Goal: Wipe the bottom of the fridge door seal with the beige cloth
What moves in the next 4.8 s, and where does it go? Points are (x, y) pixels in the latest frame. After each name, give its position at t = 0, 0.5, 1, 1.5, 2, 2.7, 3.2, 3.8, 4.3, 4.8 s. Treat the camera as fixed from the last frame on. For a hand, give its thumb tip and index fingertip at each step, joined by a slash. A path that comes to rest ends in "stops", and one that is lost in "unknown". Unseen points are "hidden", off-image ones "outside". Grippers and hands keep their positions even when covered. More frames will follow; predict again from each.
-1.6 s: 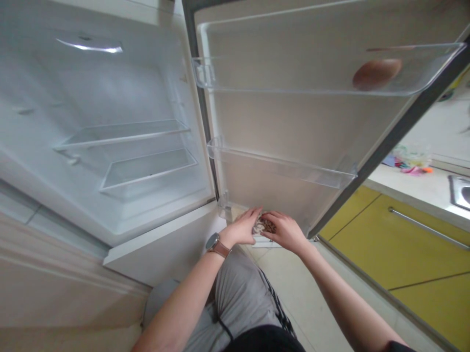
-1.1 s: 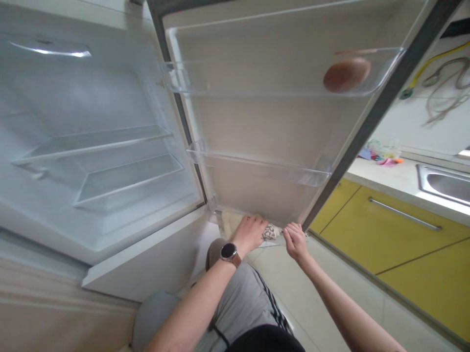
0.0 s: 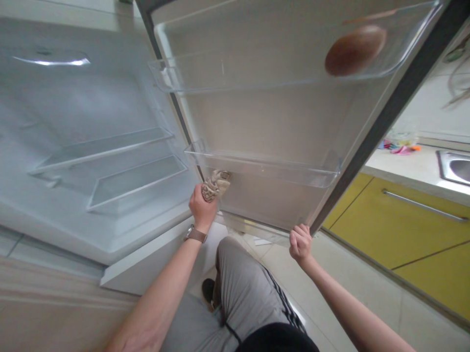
beige patterned cloth: (215, 186) (238, 207) (272, 225) (236, 205) (275, 226) (209, 198) (205, 214) (205, 217) (205, 206) (206, 208)
left hand: (213, 191)/(209, 188) (249, 212)/(241, 215) (270, 229)/(266, 227) (236, 206)/(234, 206) (279, 231)/(275, 228) (202, 195)/(200, 193) (202, 203)/(203, 202) (203, 206)/(208, 209) (213, 205)/(211, 203) (212, 209)/(209, 207)

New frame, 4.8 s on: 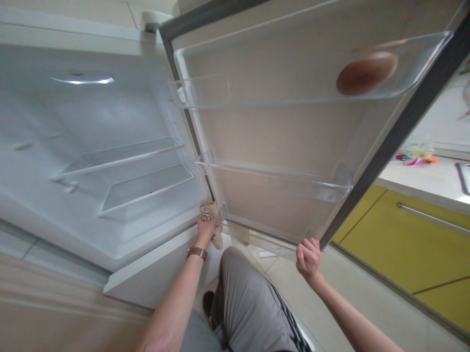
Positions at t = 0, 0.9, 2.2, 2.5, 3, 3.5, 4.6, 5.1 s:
beige patterned cloth: (211, 217) (211, 218) (211, 217) (227, 240) (243, 248) (207, 232) (228, 238) (272, 260)
left hand: (218, 218)/(214, 216) (217, 219)/(214, 217) (216, 218)/(214, 216) (216, 230)/(223, 226) (230, 236)/(237, 232) (197, 228)/(206, 222) (217, 229)/(226, 226) (262, 246)/(272, 245)

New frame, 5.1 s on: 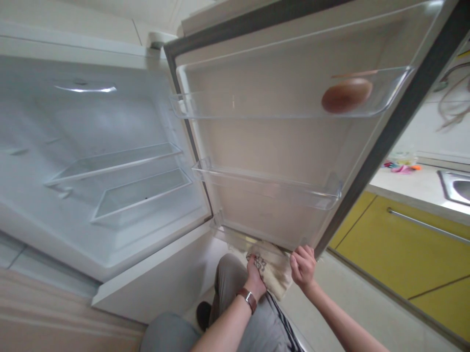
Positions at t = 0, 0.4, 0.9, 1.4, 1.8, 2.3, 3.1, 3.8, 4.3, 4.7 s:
beige patterned cloth: (269, 267) (213, 248) (231, 250) (232, 238) (233, 230) (275, 244) (235, 229) stops
left hand: (259, 252)/(269, 251) (205, 243)/(215, 233) (241, 251)/(241, 246) unknown
right hand: (292, 255)/(296, 267) (292, 255)/(295, 267) (293, 257)/(296, 267) (295, 259)/(295, 266) (295, 260)/(295, 258) (295, 257)/(296, 252) (291, 251)/(294, 259) stops

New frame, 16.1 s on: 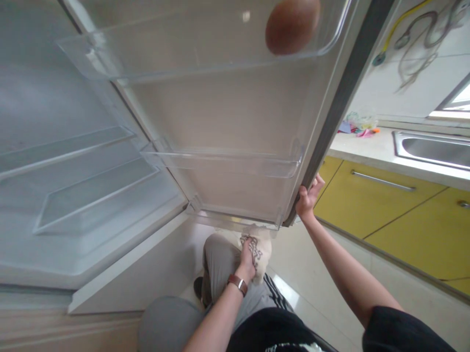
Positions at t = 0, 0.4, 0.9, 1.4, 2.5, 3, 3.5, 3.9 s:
beige patterned cloth: (257, 250) (277, 251) (204, 236) (203, 209) (221, 211) (239, 228) (268, 238) (320, 232)
left hand: (254, 235)/(264, 239) (262, 237)/(275, 237) (192, 227)/(202, 218) (215, 213)/(214, 208) (223, 210)/(222, 215) (219, 208)/(230, 209) (251, 215)/(259, 219) (245, 220)/(245, 212)

